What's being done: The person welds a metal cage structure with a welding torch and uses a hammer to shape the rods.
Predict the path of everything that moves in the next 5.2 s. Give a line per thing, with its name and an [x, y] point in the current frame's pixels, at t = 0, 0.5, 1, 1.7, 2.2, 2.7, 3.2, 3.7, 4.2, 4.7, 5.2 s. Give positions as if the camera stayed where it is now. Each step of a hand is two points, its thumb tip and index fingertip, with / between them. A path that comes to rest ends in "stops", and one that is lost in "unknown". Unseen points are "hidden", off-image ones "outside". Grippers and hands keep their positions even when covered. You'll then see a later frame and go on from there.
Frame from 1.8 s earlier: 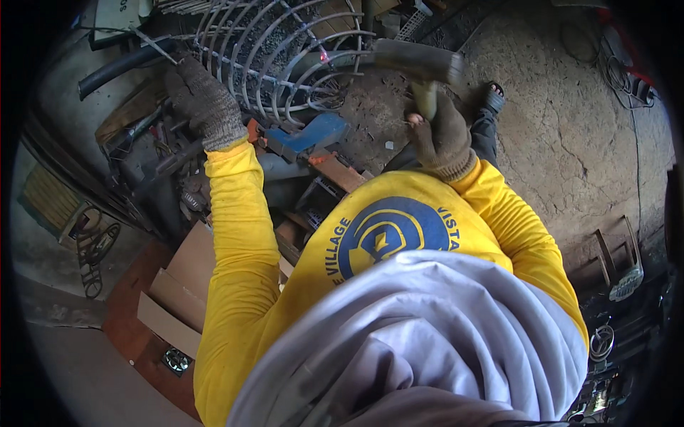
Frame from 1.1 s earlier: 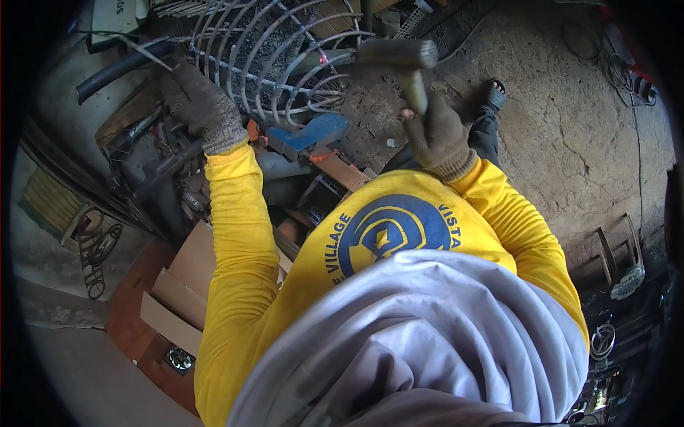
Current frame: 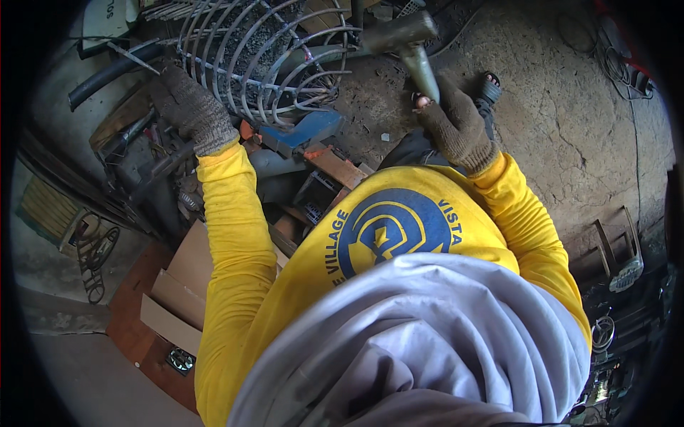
metal-handled sledge hammer: [416, 61] [432, 54] [463, 61] [500, 49] [425, 39] [445, 21] [434, 34] [435, 3] [451, 11] [453, 8] [439, 2]
short thin metal rod: [135, 59] [134, 61] [135, 60] [143, 58] [149, 61] [149, 66] stops
left hand: [180, 71]/[173, 66] [182, 78]/[167, 65] [183, 75]/[170, 63] [176, 65]/[176, 66] [182, 64]/[186, 65] [186, 68]/[181, 73] stops
right hand: [421, 100]/[415, 88] [440, 91]/[429, 81] [461, 89]/[457, 82] [492, 78]/[499, 70] [433, 68]/[432, 70] [451, 40]/[446, 51] [446, 55]/[442, 65] [439, 21]/[432, 35] [453, 38]/[439, 43] [458, 27]/[456, 43] [439, 29]/[433, 34]

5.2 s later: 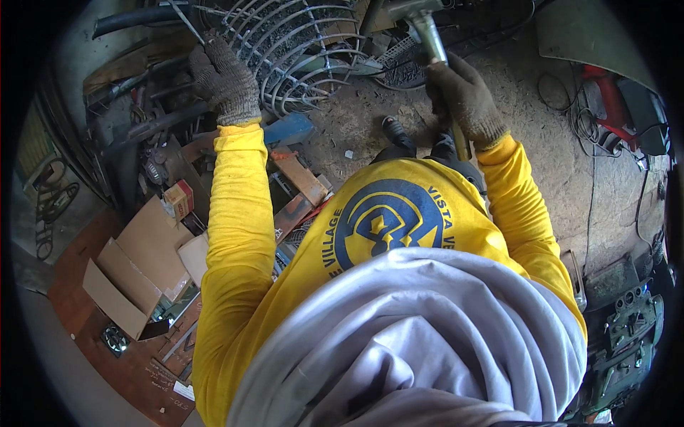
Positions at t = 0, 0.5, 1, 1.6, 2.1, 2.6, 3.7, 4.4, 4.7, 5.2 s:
metal-handled sledge hammer: [434, 47] [436, 44] [419, 56] [413, 5] outside [427, 29] [358, 23] stops
short thin metal rod: [188, 23] [187, 23] [188, 25] [196, 19] [194, 23] [196, 24] [262, 107] [334, 134] [370, 137] [376, 140]
large rounded metal rod cage: [293, 47] [292, 46] [292, 48] [293, 41] [292, 43] [292, 42] [277, 62] stops
left hand: [217, 39]/[211, 41] [217, 39]/[207, 42] [218, 41]/[210, 43] [222, 35]/[216, 36] [221, 36]/[215, 35] [221, 33]/[214, 32] [274, 134]/[281, 125] [319, 158]/[324, 149] [350, 162]/[356, 148] [363, 172]/[366, 155]
right hand: [426, 68]/[420, 71] [434, 61]/[426, 63] [422, 65]/[420, 75] outside outside outside [453, 111]/[456, 102] [413, 186]/[422, 179] [413, 174]/[418, 164] [423, 173]/[419, 166]

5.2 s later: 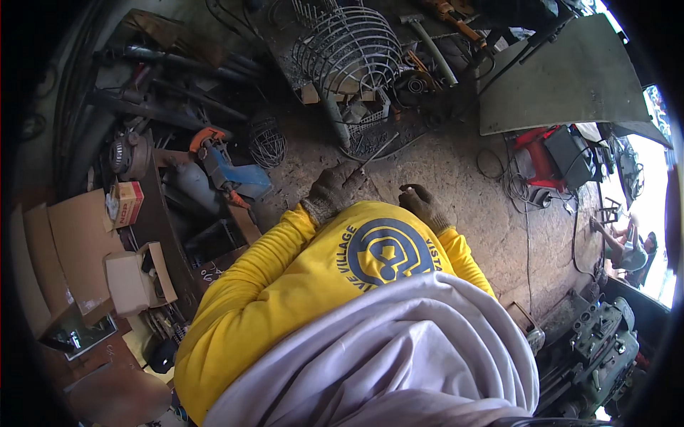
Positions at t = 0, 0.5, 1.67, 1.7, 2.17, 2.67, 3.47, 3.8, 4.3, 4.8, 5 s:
metal-handled sledge hammer: [431, 46] [431, 46] [431, 46] [431, 46] [431, 46] [431, 46] hidden hidden [342, 124] [325, 115] [312, 115]
short thin metal rod: [379, 149] [360, 121] [299, 21] [301, 20] [300, 8] [300, 18] [323, 9] [322, 11] [326, 10] [327, 3] [328, 2]
left hand: [364, 175]/[364, 167] [340, 143]/[342, 141] [297, 45]/[296, 43] [299, 44]/[298, 39] [306, 33]/[301, 25] [307, 32]/[302, 23] [323, 32]/[318, 31] [323, 32]/[316, 33] [324, 30]/[320, 29] stops
right hand: [408, 189]/[400, 190] [399, 172]/[395, 174] [396, 152]/[396, 154] [398, 149]/[399, 151] [441, 50]/[454, 45] [392, 77]/[407, 65] [444, 63]/[460, 58] [428, 64]/[441, 65] [332, 144]/[352, 136] [313, 136]/[334, 129] [307, 136]/[327, 125]

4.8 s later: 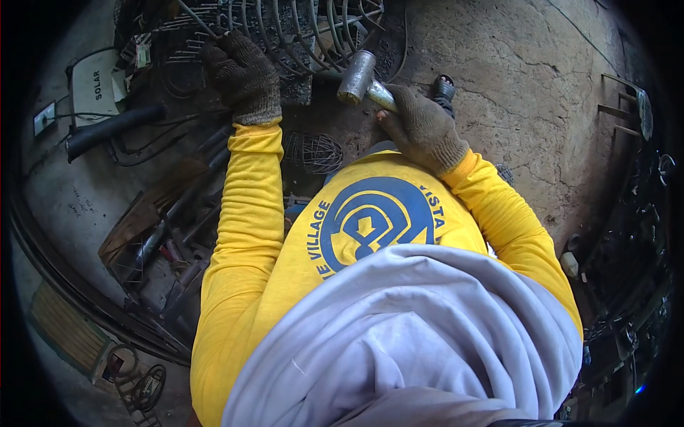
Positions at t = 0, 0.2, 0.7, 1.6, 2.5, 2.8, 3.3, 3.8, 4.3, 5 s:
metal-handled sledge hammer: [374, 91] [367, 108] [371, 85] [365, 106] [453, 56] [420, 62] [387, 63] outside outside outside
short thin metal rod: [197, 19] [196, 18] [197, 18] [190, 18] [214, 23] [213, 22] [218, 9] [209, 10] [203, 52] [212, 71]
large rounded metal rod cage: [305, 23] [307, 23] [306, 24] [304, 23] [308, 26] [308, 27] [304, 17] [302, 12] [291, 8] [291, 8]
left hand: [237, 39]/[226, 39] [234, 36]/[226, 38] [237, 38]/[228, 42] [230, 37]/[229, 45] [243, 32]/[233, 35] [240, 33]/[234, 38] [246, 29]/[242, 38] [241, 30]/[240, 33] [237, 64]/[227, 67] [242, 90]/[225, 88]
right hand: [379, 119]/[384, 89] [377, 126]/[378, 94] [376, 120]/[381, 94] [369, 131]/[371, 92] [445, 78]/[446, 67] [416, 85]/[421, 73] [387, 88]/[394, 70] outside outside unknown

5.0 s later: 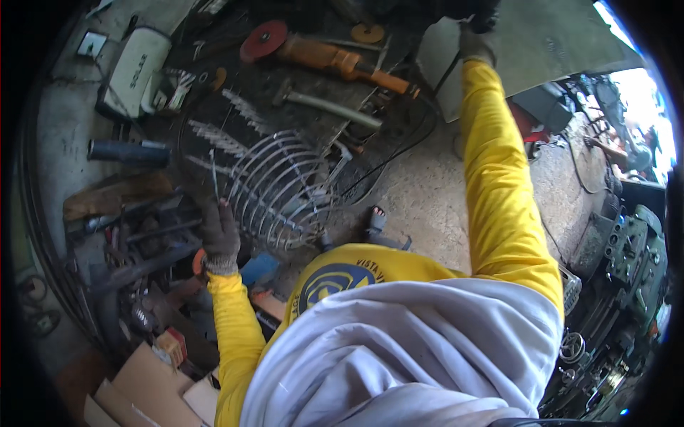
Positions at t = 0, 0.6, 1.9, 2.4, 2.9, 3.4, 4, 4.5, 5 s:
short thin metal rod: [215, 176] [198, 188] hidden hidden hidden hidden hidden hidden hidden
large rounded metal rod cage: [280, 189] [280, 189] [290, 223] [290, 223] [289, 223] [288, 224] [302, 227] [298, 224] [294, 227]
welding electrode holder with cable: [479, 23] [539, 48] [318, 275] [314, 260] [304, 265] [305, 260] [307, 260] [307, 257] [282, 276]
left hand: [226, 208]/[217, 195] [225, 209]/[215, 201] [245, 195]/[244, 174] stops
right hand: [461, 21]/[479, 27] [511, 43]/[511, 38] [312, 294]/[316, 284] [312, 281]/[316, 273] [303, 284]/[306, 267] [305, 279]/[307, 267] [299, 279]/[308, 270] [303, 278]/[298, 264] [285, 291]/[279, 275]

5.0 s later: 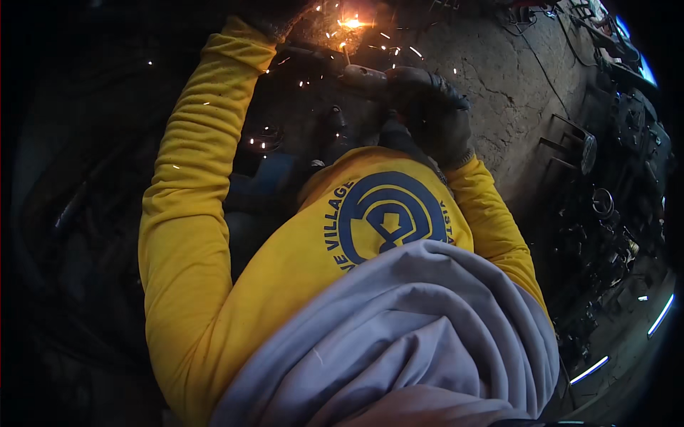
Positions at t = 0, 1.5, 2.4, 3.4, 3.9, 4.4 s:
large rounded metal rod cage: [401, 13] hidden [393, 5] [395, 2] [391, 7] [417, 3]
welding electrode holder with cable: [395, 83] [415, 74] [476, 98] [403, 81] [390, 62] [407, 64]
right hand: [398, 112]/[395, 79] [400, 91]/[401, 67] [451, 118]/[465, 95] [413, 102]/[410, 75] [404, 92]/[407, 70] [405, 81]/[404, 63]

